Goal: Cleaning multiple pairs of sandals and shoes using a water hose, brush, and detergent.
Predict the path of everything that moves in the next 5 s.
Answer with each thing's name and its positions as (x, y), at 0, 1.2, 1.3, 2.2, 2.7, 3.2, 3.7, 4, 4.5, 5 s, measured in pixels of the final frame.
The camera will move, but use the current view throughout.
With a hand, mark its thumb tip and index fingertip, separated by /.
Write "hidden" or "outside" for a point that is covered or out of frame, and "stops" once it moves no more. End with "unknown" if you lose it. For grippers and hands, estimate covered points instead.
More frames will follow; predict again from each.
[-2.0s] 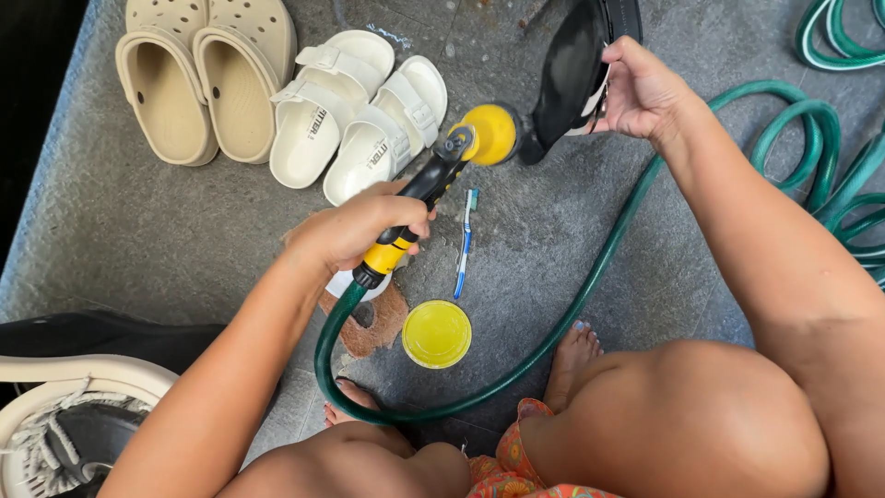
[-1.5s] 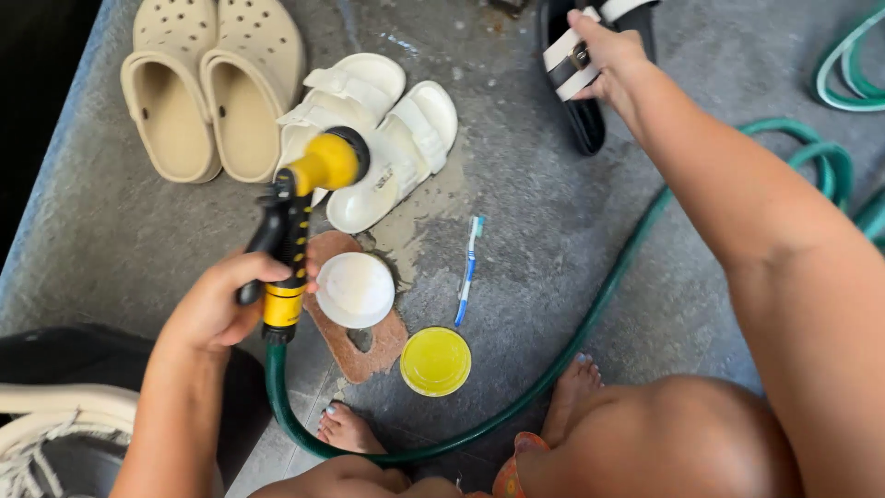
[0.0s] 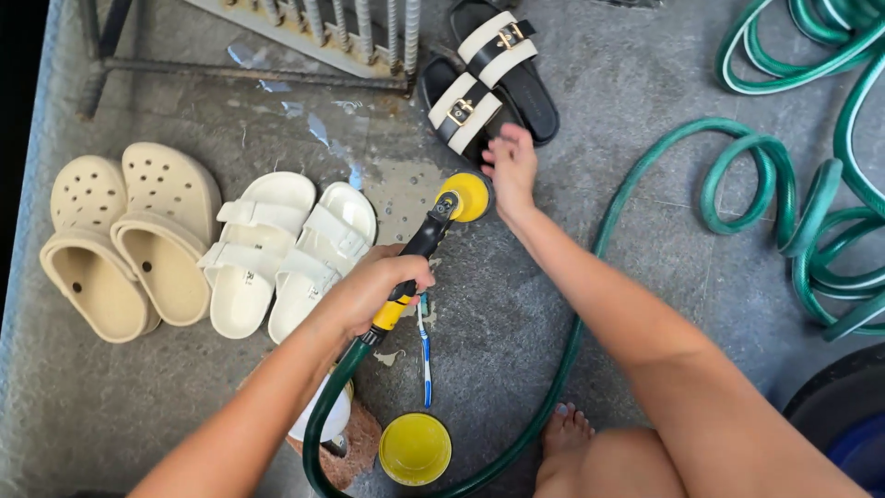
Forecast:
yellow and black spray nozzle on green hose: (429, 238) (499, 120) (501, 130) (399, 259) (415, 242) (517, 99) (516, 100) (410, 151) (365, 214) (184, 375)
black sandal with white buckled strap: (463, 113) (459, 112) (459, 112) (475, 135) (543, 13) outside outside (165, 224) stops
black sandal with white buckled strap: (505, 66) (473, 56) (473, 55) (496, 65) outside outside outside outside outside (18, 398)
left hand: (426, 273)/(424, 279) (506, 142)/(502, 157) (506, 154)/(501, 169) (394, 294)/(401, 291) (412, 281)/(415, 278) (517, 145)/(505, 152) (513, 139)/(505, 150) (407, 193)/(414, 195) (362, 261)/(374, 259) (195, 403)/(224, 398)
right hand: (498, 145)/(506, 128) (515, 133)/(533, 104) (521, 138)/(546, 109) (491, 95)/(488, 86) outside (603, 28)/(582, 11) outside outside/(585, 9) (536, 23)/(534, 30) (278, 240)/(274, 236)

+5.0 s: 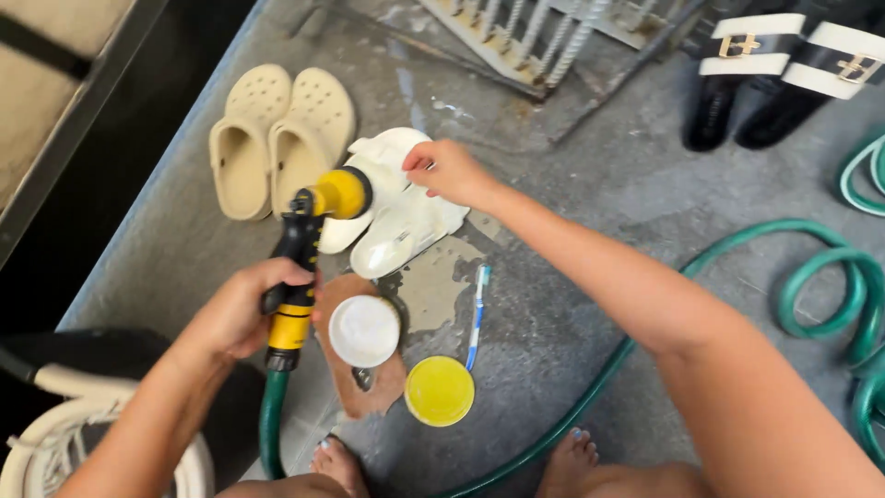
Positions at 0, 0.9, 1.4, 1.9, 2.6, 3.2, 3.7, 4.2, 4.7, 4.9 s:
yellow and black spray nozzle on green hose: (301, 242) (221, 281) (234, 299) (223, 303) (279, 307) (305, 280) (312, 243) (395, 214) (175, 238) (224, 238)
white two-strap sandal: (376, 169) (376, 169) (376, 169) (376, 169) (376, 169) (376, 169) (398, 164) (403, 158) (473, 191) (438, 188)
white two-strap sandal: (411, 225) (411, 225) (411, 225) (411, 225) (411, 225) (411, 225) (466, 169) (474, 102) (525, 125) (517, 120)
left hand: (301, 270)/(318, 280) (263, 292)/(285, 290) (297, 346)/(309, 313) (295, 350)/(310, 321) (332, 361)/(329, 327) (353, 305)/(359, 305) (370, 275)/(373, 275) (448, 242)/(450, 241) (240, 237)/(257, 242) (280, 249)/(293, 254)
right hand: (411, 173)/(407, 168) (360, 213)/(361, 212) (283, 151)/(286, 206) (267, 168)/(272, 203) (300, 189)/(312, 219) (421, 209)/(424, 212) (474, 142)/(477, 146) (477, 125)/(478, 126) (514, 159)/(506, 146) (467, 164)/(465, 157)

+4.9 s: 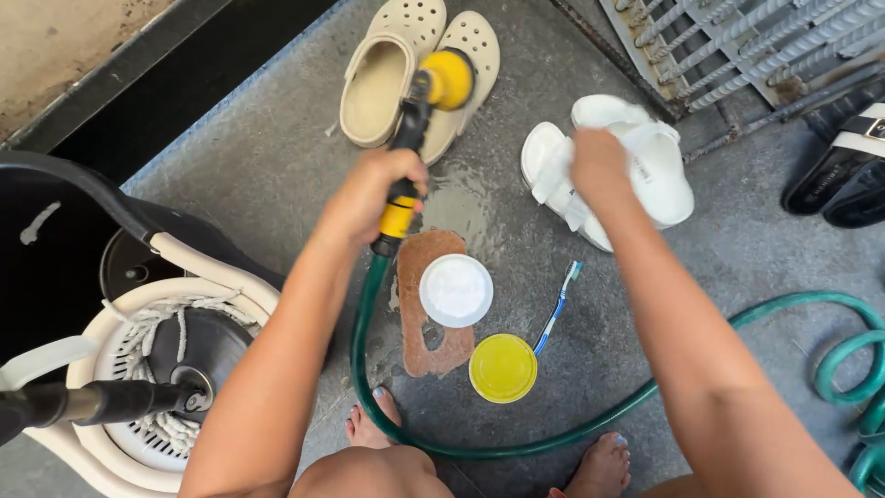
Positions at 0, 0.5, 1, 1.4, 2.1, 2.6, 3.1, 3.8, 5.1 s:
yellow and black spray nozzle on green hose: (415, 127) (335, 104) (322, 97) (316, 141) (312, 186) stops
beige clog: (387, 66) (344, 9) (349, 59) (388, 154) stops
beige clog: (463, 76) (409, 6) (402, 24) (443, 141) stops
round tub of white detergent: (455, 290) (455, 290) (455, 290) (455, 290) (434, 244) (392, 193) (392, 205) (418, 197) (527, 229)
left hand: (411, 160)/(415, 171) (378, 165)/(379, 169) (373, 158)/(379, 163) (345, 160)/(345, 173) (412, 242)/(410, 213) (371, 209)/(368, 169) (371, 221)/(370, 185) (391, 215)/(396, 183) (487, 238)/(501, 206)
right hand: (570, 157)/(570, 149) (397, 104)/(403, 83) (404, 104)/(401, 95) (465, 170)/(454, 159) (467, 237)/(454, 229) (489, 251)/(484, 243) (488, 255)/(481, 250) (495, 263)/(488, 259) (559, 269)/(540, 253)

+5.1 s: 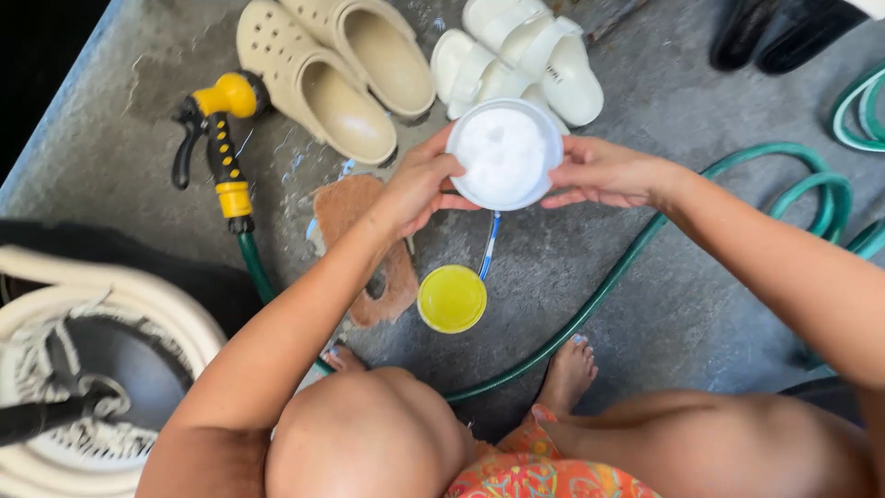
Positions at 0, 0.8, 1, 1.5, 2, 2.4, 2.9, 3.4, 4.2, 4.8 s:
yellow and black spray nozzle on green hose: (219, 138) (219, 138) (219, 138) (219, 138) (219, 138) (219, 138) (172, 164) (361, 205) (222, 175) (222, 175)
white two-strap sandal: (477, 80) (477, 80) (477, 80) (477, 80) (477, 80) (477, 80) (477, 80) (477, 80) (477, 80) (465, 138)
round tub of white detergent: (505, 154) (591, 286) (607, 289) (667, 286) (651, 283) stops
round yellow lid: (452, 299) (569, 241) (620, 274) (666, 282) (658, 281) stops
worn brown scouring pad: (362, 249) (362, 249) (362, 249) (362, 249) (368, 279) (397, 235) (400, 270) (402, 217) (436, 207) (434, 228)
left hand: (460, 170)/(472, 127) (510, 267)/(511, 256) (573, 329)/(581, 319) (584, 329)/(605, 305) (385, 231)/(355, 207) (300, 137)/(263, 115) (190, 191)/(211, 184) (367, 248)/(361, 244) (434, 248)/(440, 163) (506, 211)/(508, 172)
right hand: (549, 190)/(526, 174) (588, 281)/(564, 262) (601, 282)/(576, 270) (644, 291)/(629, 278) (635, 260)/(662, 252) (449, 224)/(432, 189) (414, 230)/(420, 210) (413, 176)/(389, 155) (427, 164)/(412, 145) (503, 226)/(511, 221)

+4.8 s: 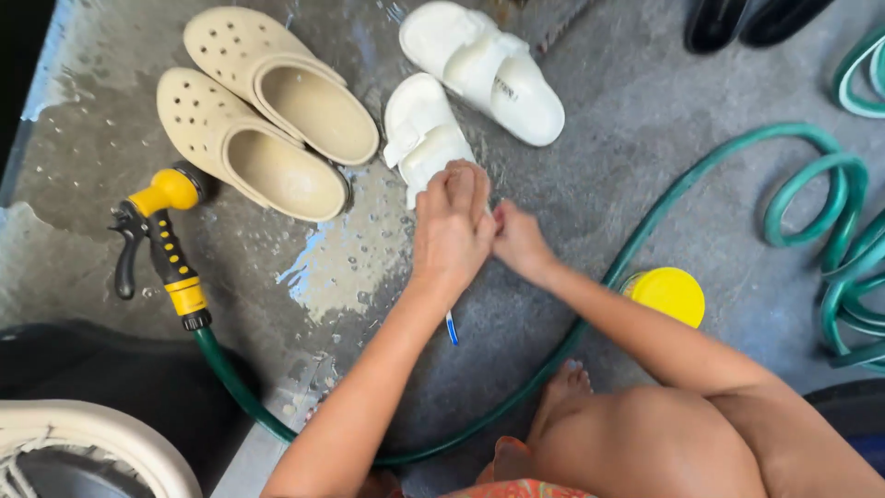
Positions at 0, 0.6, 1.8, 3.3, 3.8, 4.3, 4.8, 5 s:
white two-strap sandal: (429, 145) (426, 170) (452, 246) (438, 202) (448, 230) (517, 129) stops
white two-strap sandal: (484, 72) (484, 72) (484, 72) (484, 72) (498, 111) (545, 190) (546, 199) (555, 205)
worn brown scouring pad: (389, 275) (404, 274) (352, 223) (359, 304) (420, 332) (484, 297) (519, 239) (523, 219)
left hand: (480, 227)/(475, 183) (450, 216)/(446, 208) (434, 195)/(451, 186) (419, 258)/(426, 234) (489, 286)/(492, 262) (528, 284)/(532, 249) (499, 274)/(506, 264) (523, 181)/(521, 180)
right hand: (493, 224)/(500, 217) (435, 199)/(421, 165) (463, 259)/(440, 234) (460, 229)/(446, 178) (544, 164)/(558, 127) (547, 231)/(566, 156) (528, 222)/(541, 165) (525, 227)/(536, 172)

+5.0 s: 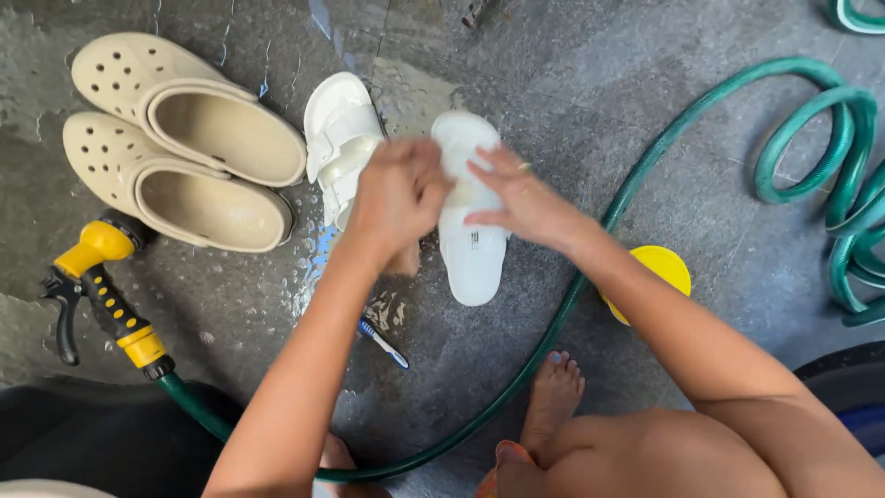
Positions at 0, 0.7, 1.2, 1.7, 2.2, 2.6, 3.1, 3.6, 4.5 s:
white two-strap sandal: (470, 208) (494, 190) (473, 210) (470, 204) (469, 210) (487, 148) (484, 163) (482, 171) (465, 240)
worn brown scouring pad: (404, 252) (416, 204) (402, 188) (379, 297) (384, 285) (390, 258) (383, 225) (423, 223) hidden
left hand: (443, 182)/(444, 180) (472, 134)/(476, 123) (435, 208)/(429, 176) (467, 244)/(474, 215) (426, 291)/(444, 267) (373, 193)/(375, 173) (463, 162)/(465, 135) (449, 172)/(458, 153) (458, 225)/(469, 205)
right hand: (468, 224)/(469, 161) (453, 238)/(477, 164) (460, 205)/(480, 162) (482, 154)/(479, 164) (462, 177)/(473, 159) (509, 176)/(509, 162) (509, 193)/(500, 194) (503, 198)/(499, 205) (492, 256)/(470, 254)

